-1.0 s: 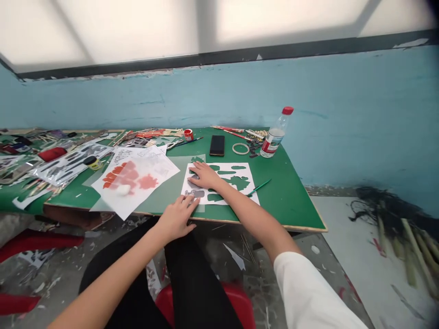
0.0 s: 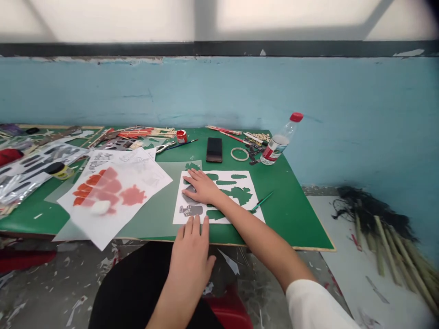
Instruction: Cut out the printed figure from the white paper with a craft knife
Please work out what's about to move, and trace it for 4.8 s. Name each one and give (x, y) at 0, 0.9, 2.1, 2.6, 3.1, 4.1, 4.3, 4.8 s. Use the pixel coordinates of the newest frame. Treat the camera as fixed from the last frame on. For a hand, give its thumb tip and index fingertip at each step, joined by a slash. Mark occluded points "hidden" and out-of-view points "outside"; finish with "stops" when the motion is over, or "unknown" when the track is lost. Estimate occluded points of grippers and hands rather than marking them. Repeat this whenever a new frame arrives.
green craft knife: (262, 202) (262, 202) (258, 206) (221, 187) (206, 182) (203, 180) (206, 184) (205, 185)
left hand: (212, 248)/(208, 219) (200, 224)/(198, 208) (197, 225)/(198, 206) (200, 224)/(199, 206) (202, 223)/(200, 207) (200, 228)/(197, 208) (203, 225)/(197, 207) (202, 224)/(197, 206)
right hand: (183, 192)/(183, 178) (185, 192)/(184, 178) (276, 203)/(262, 200) (216, 190)/(217, 189) (196, 181)/(200, 190) (195, 181)/(204, 194) (189, 192)/(203, 195) (189, 192)/(202, 194)

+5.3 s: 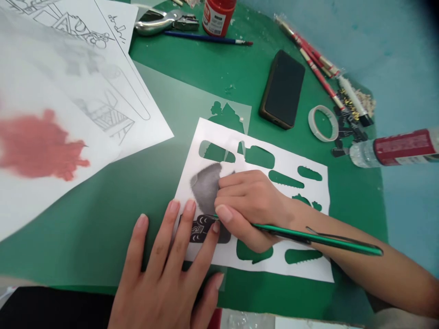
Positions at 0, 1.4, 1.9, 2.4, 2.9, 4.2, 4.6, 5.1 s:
green craft knife: (295, 234) (292, 240) (292, 239) (293, 241) (289, 243) stops
left hand: (223, 270)/(218, 223) (219, 267)/(204, 223) (218, 269)/(203, 225) (219, 266)/(203, 222) (219, 266)/(203, 220) (216, 265)/(201, 221) stops
right hand: (214, 210)/(243, 230) (214, 209)/(239, 226) (213, 209)/(239, 225) (212, 209)/(238, 224) (212, 210)/(235, 221) (214, 216)/(236, 221) stops

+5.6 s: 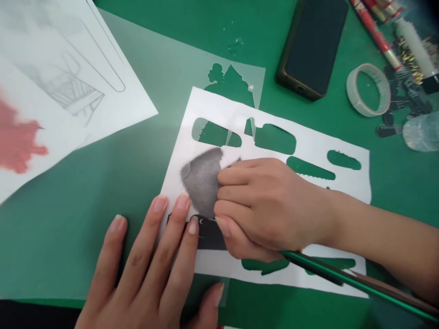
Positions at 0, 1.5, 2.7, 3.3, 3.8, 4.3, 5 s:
green craft knife: (321, 268) (322, 267) (326, 268) (327, 270) (320, 276) (314, 285) (327, 311)
right hand: (212, 217)/(247, 227) (217, 218)/(247, 228) (217, 220)/(249, 227) (216, 220)/(250, 227) (219, 220)/(243, 228) (222, 221)/(242, 233) (225, 222)/(244, 239)

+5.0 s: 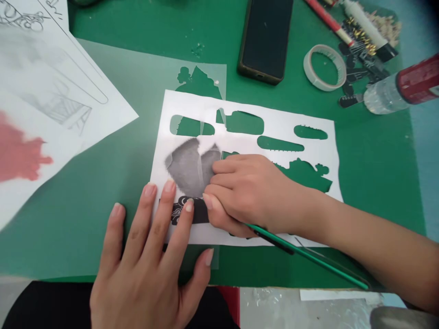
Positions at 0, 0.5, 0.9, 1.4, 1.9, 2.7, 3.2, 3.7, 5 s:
green craft knife: (288, 247) (284, 262) (283, 266) (264, 290) (235, 314) (300, 282) (232, 230) (231, 229) (228, 226)
left hand: (206, 247)/(193, 204) (205, 246)/(192, 202) (205, 245)/(191, 202) (202, 245)/(191, 202) (189, 249)/(188, 199) (193, 247)/(182, 198) (192, 244)/(193, 200) (190, 244)/(190, 198) (188, 248)/(188, 206)
right hand: (205, 195)/(228, 211) (203, 202)/(229, 223) (204, 202)/(226, 222) (202, 202)/(215, 229) (209, 207)/(205, 244) (230, 239)/(226, 233) (227, 239)/(224, 233) (224, 241)/(222, 232) (223, 234)/(214, 224)

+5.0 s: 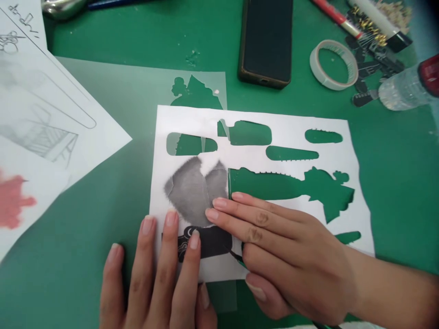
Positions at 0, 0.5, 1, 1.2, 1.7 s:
green craft knife: (243, 262) (242, 263) (242, 261) (313, 322) (318, 301)
left hand: (198, 283)/(194, 236) (196, 283)/(194, 235) (200, 283)/(201, 236) (201, 282)/(199, 234) (192, 273)/(197, 229)
right hand: (240, 280)/(226, 257) (237, 278)/(227, 255) (237, 279)/(227, 256) (236, 277)/(225, 252) (243, 261)/(216, 239)

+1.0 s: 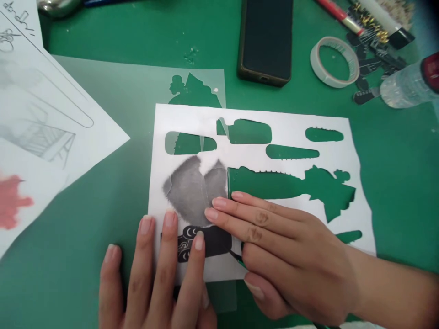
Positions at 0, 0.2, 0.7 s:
green craft knife: (242, 261) (314, 323) (319, 302)
left hand: (200, 283)/(201, 236) (201, 282)/(198, 234) (192, 273)/(197, 229)
right hand: (237, 279)/(227, 256) (236, 278)/(224, 252) (242, 261)/(215, 238)

